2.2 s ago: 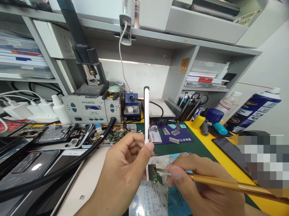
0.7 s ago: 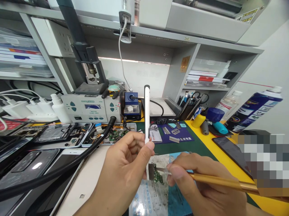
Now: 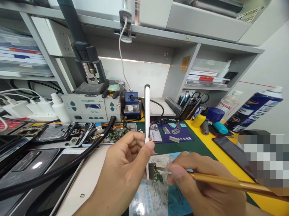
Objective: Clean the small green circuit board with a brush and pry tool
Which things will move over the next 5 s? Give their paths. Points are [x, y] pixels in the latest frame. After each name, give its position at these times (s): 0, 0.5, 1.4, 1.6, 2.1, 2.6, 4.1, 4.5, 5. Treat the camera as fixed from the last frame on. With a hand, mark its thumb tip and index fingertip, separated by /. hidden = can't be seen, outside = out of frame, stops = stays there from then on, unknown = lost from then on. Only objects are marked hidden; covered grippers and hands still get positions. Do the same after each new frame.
white electric toothbrush: [147, 130] [148, 130] [148, 130] [148, 130] [146, 128] [144, 129] [133, 135] [135, 136] [121, 129]
small green circuit board: [158, 175] [158, 175] [158, 175] [158, 175] [158, 174] [158, 173] [154, 167] [154, 169] [166, 139]
gold-handled pry tool: [212, 180] [212, 180] [212, 180] [212, 180] [211, 178] [213, 177] [189, 173] [188, 178] [199, 151]
left hand: [156, 141]/[153, 148] [156, 143]/[153, 149] [157, 142]/[153, 148] [158, 141]/[154, 148] [157, 140]/[153, 147] [157, 139]/[152, 145] [144, 141]/[141, 146] [147, 142]/[141, 148] [137, 135]/[133, 141]
right hand: [171, 166]/[171, 178] [171, 166]/[171, 181] [169, 166]/[171, 179] [171, 167]/[172, 181] [171, 168]/[171, 180] [174, 167]/[172, 181] [157, 163]/[155, 163] [159, 169]/[155, 166] [171, 136]/[168, 136]

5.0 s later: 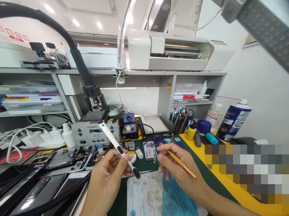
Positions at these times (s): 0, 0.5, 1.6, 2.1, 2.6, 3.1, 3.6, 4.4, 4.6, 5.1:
white electric toothbrush: [119, 149] [118, 150] [142, 151] [145, 154] stops
small green circuit board: [154, 155] [165, 146] [163, 148] [156, 155] [153, 162] [153, 160] [152, 164] [157, 170] [157, 169] [151, 168]
gold-handled pry tool: [180, 163] [185, 153] [186, 155] [181, 160] [180, 164] [181, 164] [178, 163] [163, 162] [163, 162] [176, 176]
metal tweezers: hidden hidden hidden hidden [118, 169] [122, 172] [127, 174] [145, 175] [146, 172] [144, 177]
left hand: [131, 153]/[129, 159] [133, 148]/[130, 147] [142, 151]/[143, 148] [125, 176]/[131, 180] [117, 170]/[121, 172] [129, 166]/[135, 163] [135, 170]/[142, 169] [141, 178]/[147, 180] [142, 177]/[148, 180] [141, 180]/[144, 186]
right hand: [158, 152]/[157, 152] [167, 142]/[166, 142] [166, 144]/[165, 144] [158, 152]/[158, 152] [155, 156]/[156, 157] [155, 155]/[156, 155] [154, 160]/[154, 159] [157, 170]/[151, 164] [157, 172]/[152, 165] [154, 161]/[153, 164]

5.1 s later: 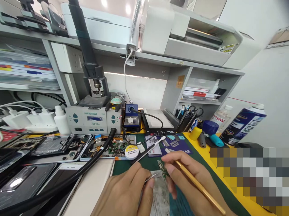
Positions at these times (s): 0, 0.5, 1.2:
left hand: [149, 181]/[151, 188] [148, 179]/[154, 178] [150, 181]/[156, 177]

